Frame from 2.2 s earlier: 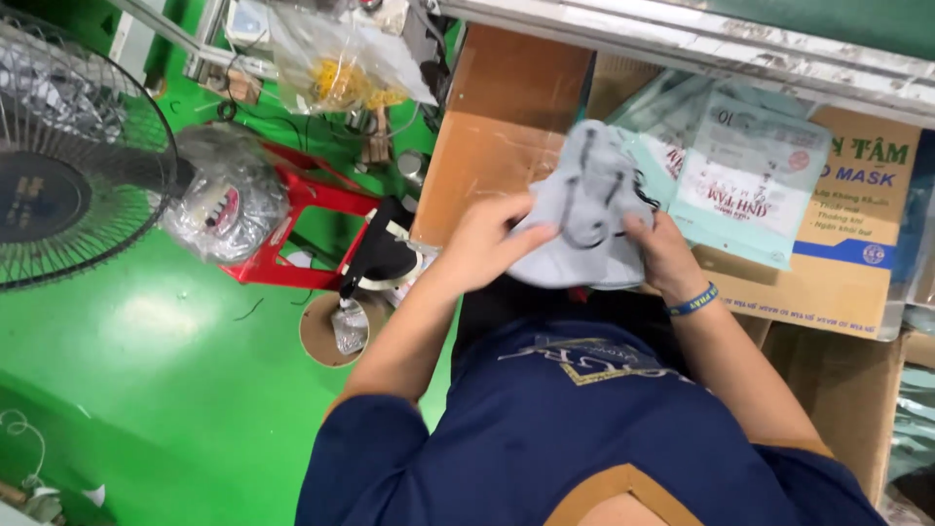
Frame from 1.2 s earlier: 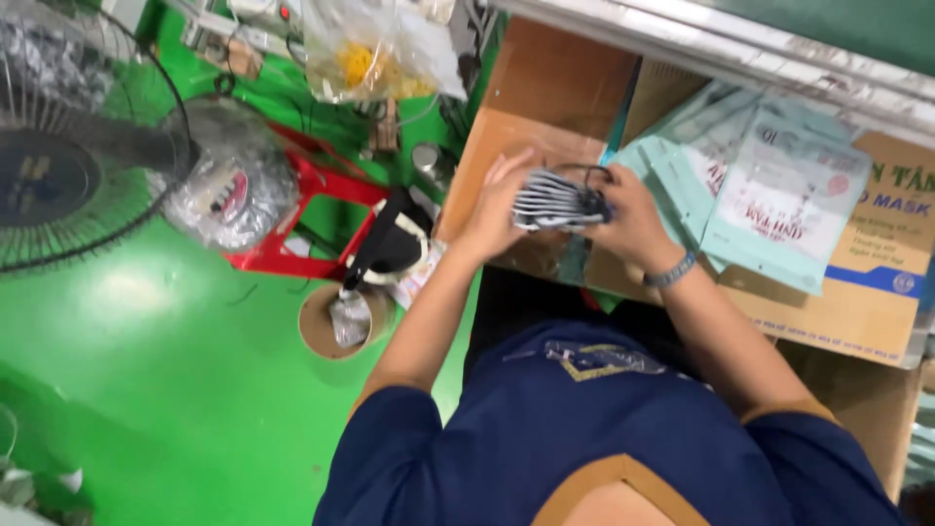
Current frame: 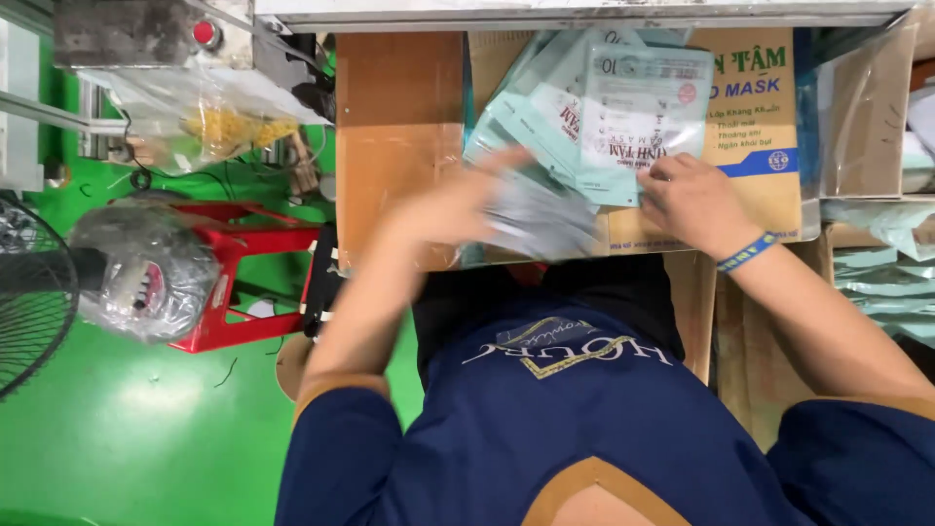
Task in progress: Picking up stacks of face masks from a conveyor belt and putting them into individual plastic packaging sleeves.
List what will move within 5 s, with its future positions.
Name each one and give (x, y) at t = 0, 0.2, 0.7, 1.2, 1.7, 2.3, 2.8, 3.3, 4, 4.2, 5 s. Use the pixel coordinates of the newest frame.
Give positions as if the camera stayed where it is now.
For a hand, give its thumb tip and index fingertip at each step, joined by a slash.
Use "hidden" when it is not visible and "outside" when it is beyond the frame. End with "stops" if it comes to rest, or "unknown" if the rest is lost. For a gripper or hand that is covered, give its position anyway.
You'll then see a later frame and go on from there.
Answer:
stack of grey face masks: (541, 216) (618, 272) (629, 249) (631, 151) (681, 218) (641, 295) (637, 291) (655, 291) outside hidden hidden
mint printed plastic sleeve: (643, 120) (656, 115) (688, 140) (708, 159) (714, 225) (701, 325) (644, 326) (644, 336) outside hidden hidden
left hand: (510, 244)/(527, 200) (597, 265)/(610, 246) (590, 249)/(611, 229) (605, 171)/(606, 150) (601, 215)/(621, 219) (598, 285)/(609, 281) (621, 259)/(621, 244) (608, 263)/(592, 253) (554, 167)/(531, 176) (529, 109)/(517, 94) outside
right hand: (645, 202)/(643, 180) (648, 197)/(653, 190) (663, 167)/(639, 163) (589, 208)/(612, 142) (601, 282)/(599, 257) (647, 292)/(636, 265) (646, 250)/(649, 236) (697, 245)/(697, 234) (805, 103)/(796, 89) (835, 56)/(828, 40) (551, 37)/outside

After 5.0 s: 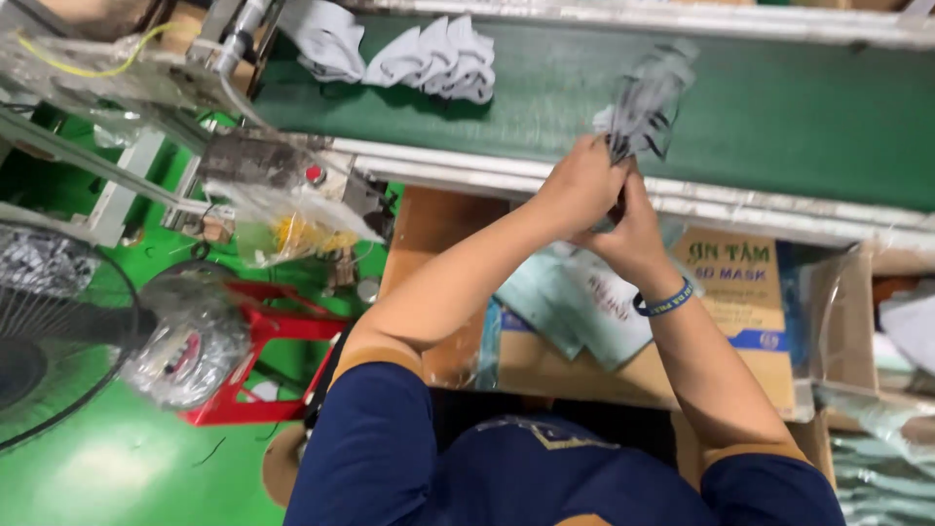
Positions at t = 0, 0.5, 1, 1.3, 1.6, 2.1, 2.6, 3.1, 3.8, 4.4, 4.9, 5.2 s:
stack of grey face masks: (643, 110) (538, 251) (471, 311) (473, 321) (466, 329) (507, 323) (482, 357) (571, 393) (572, 335) (596, 291) (617, 430) (610, 421)
mint printed plastic sleeve: (611, 307) (611, 307) (611, 307) (611, 307) (611, 307) (611, 307) (611, 307) (626, 269) (617, 297) (624, 299) (608, 424) (603, 412)
left hand: (627, 158)/(616, 149) (525, 307)/(518, 235) (475, 350)/(456, 284) (462, 330)/(464, 308) (453, 333)/(450, 316) (447, 386)/(440, 295) (465, 362)/(475, 329) (563, 382)/(581, 364) (557, 342)/(574, 318) (574, 318)/(581, 304) (615, 420)/(618, 400) (596, 383)/(591, 350)
right hand: (573, 223)/(611, 153) (540, 287)/(549, 261) (480, 343)/(480, 299) (507, 333)/(510, 314) (504, 364)/(491, 285) (497, 347)/(488, 326) (585, 331)/(593, 320) (615, 316)/(620, 306) (625, 316)/(606, 303) (588, 344)/(593, 300) (611, 415)/(605, 387) (621, 375)/(624, 370)

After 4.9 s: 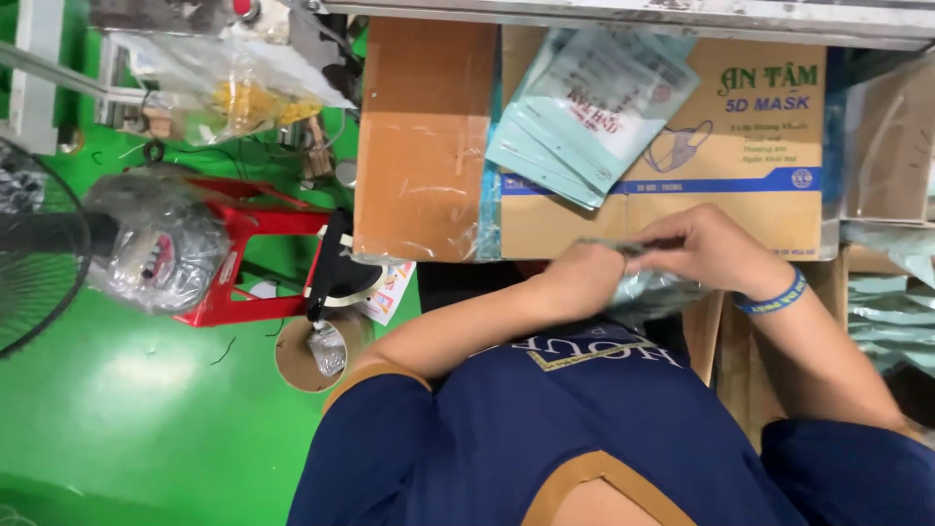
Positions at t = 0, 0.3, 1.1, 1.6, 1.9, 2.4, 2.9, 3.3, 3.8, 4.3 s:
stack of grey face masks: (646, 289) (639, 280) (626, 281) hidden hidden hidden hidden hidden hidden hidden
mint printed plastic sleeve: (643, 281) (646, 262) (689, 263) hidden hidden hidden hidden hidden hidden hidden
stack of grey face masks: hidden hidden outside outside outside outside (428, 178) (434, 217) (441, 236) (432, 210)
left hand: (638, 284)/(639, 264) (623, 243)/(618, 207) (609, 239)/(589, 234) (538, 20)/outside outside (657, 56)/(636, 27) (509, 189)/(454, 83) (504, 238)/(473, 163) (502, 233)/(487, 182) (489, 228)/(495, 207)
right hand: (636, 277)/(629, 249) (648, 234)/(650, 229) (655, 242)/(660, 236) outside (847, 69)/(832, 72) (630, 100)/(651, 59) (533, 183)/(534, 116) (510, 229)/(516, 156) (521, 246)/(514, 181) (578, 130)/(579, 123)

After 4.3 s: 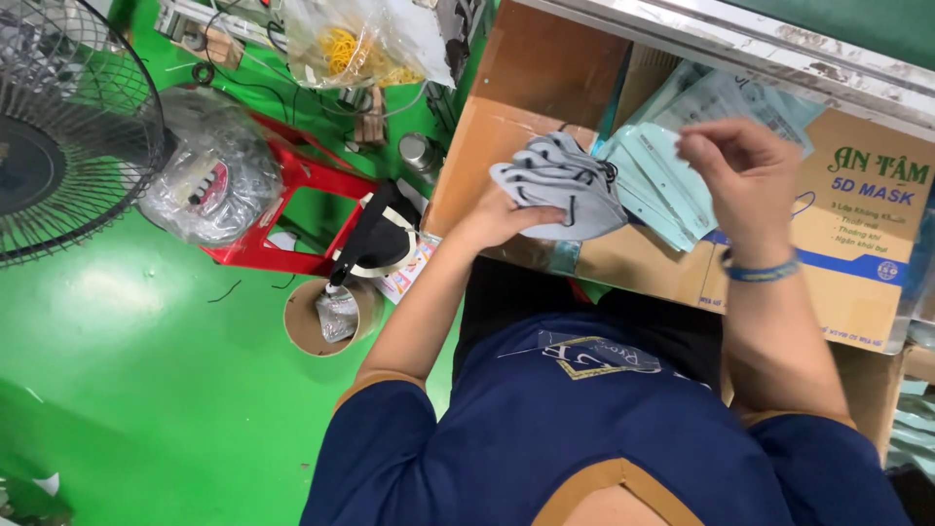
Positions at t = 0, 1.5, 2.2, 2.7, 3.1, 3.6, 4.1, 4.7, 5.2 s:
stack of grey face masks: (562, 187) (633, 237) (661, 264) (650, 273) (685, 209) (738, 173) (731, 293) (809, 290) outside
mint printed plastic sleeve: (716, 131) (716, 131) (735, 133) (734, 127) (737, 158) (775, 181) (741, 282) (761, 274) outside
left hand: (553, 221)/(562, 202) (545, 232)/(551, 218) (624, 259)/(639, 240) (631, 258)/(646, 239) (617, 186)/(638, 164) (654, 173)/(658, 157) (673, 304)/(697, 280) (690, 257)/(694, 240) (741, 160)/(744, 120)
right hand: (686, 144)/(686, 138) (656, 221)/(655, 209) (661, 183)/(678, 177) (692, 146)/(691, 126) (713, 180)/(695, 161) (657, 201)/(687, 148) (688, 281)/(715, 209) (721, 259)/(720, 249) outside

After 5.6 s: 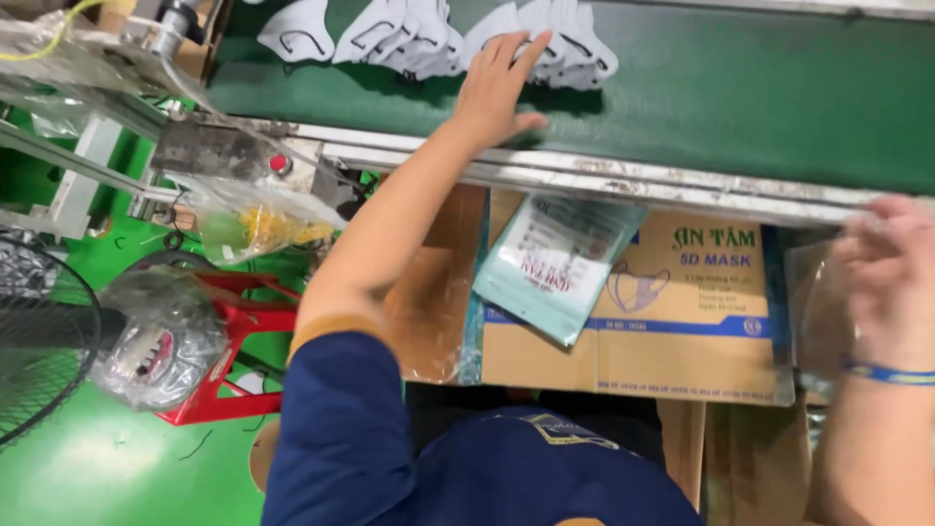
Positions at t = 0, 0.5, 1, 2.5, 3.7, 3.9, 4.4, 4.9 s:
stack of grey face masks: (548, 44) (628, 98) (505, 283) (453, 343) (547, 282) (563, 285) (559, 399) (558, 433)
mint printed plastic sleeve: (555, 266) (555, 266) (555, 266) (555, 266) (615, 288) (600, 278) (560, 372) (571, 402)
left hand: (542, 119)/(548, 36) (627, 131)/(610, 79) (516, 328)/(516, 258) (443, 342)/(448, 310) (540, 302)/(540, 283) (544, 301)/(550, 288) (562, 393)/(564, 367) (538, 380)/(534, 365)
right hand: (897, 226)/(878, 221) (563, 217)/(626, 128) (527, 322)/(533, 268) (536, 317)/(539, 308) (531, 325)/(538, 277) (523, 347)/(527, 299) (577, 388)/(562, 361) (596, 377)/(591, 366)

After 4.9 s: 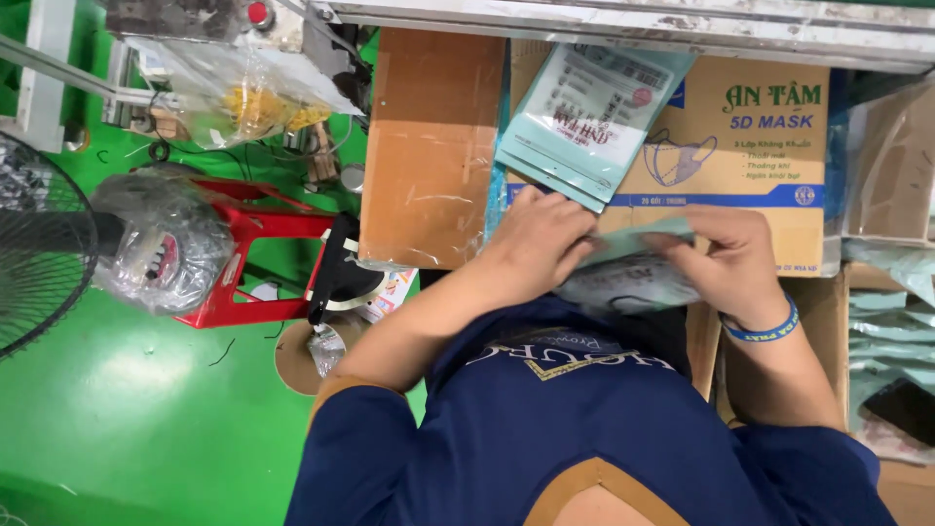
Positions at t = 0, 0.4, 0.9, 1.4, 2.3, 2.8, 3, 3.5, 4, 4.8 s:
stack of grey face masks: (628, 283) (636, 246) hidden hidden hidden hidden hidden hidden hidden hidden
mint printed plastic sleeve: (628, 267) (838, 167) hidden hidden hidden hidden hidden hidden hidden hidden
stack of grey face masks: hidden outside outside outside (504, 240) (522, 220) (500, 241) (538, 254) (539, 250) (603, 236)
mint printed plastic sleeve: (593, 117) (593, 117) (593, 117) (593, 117) (593, 117) (593, 117) (593, 117) (595, 123) (578, 148) (588, 240)
left hand: (595, 243)/(590, 227) (600, 195)/(584, 183) (530, 7)/outside outside (509, 226)/(506, 182) (519, 264)/(507, 176) (500, 264)/(502, 206) (555, 255)/(571, 191) (547, 243)/(560, 216) (601, 232)/(623, 215)
right hand: (656, 240)/(651, 228) (650, 213)/(644, 190) unknown

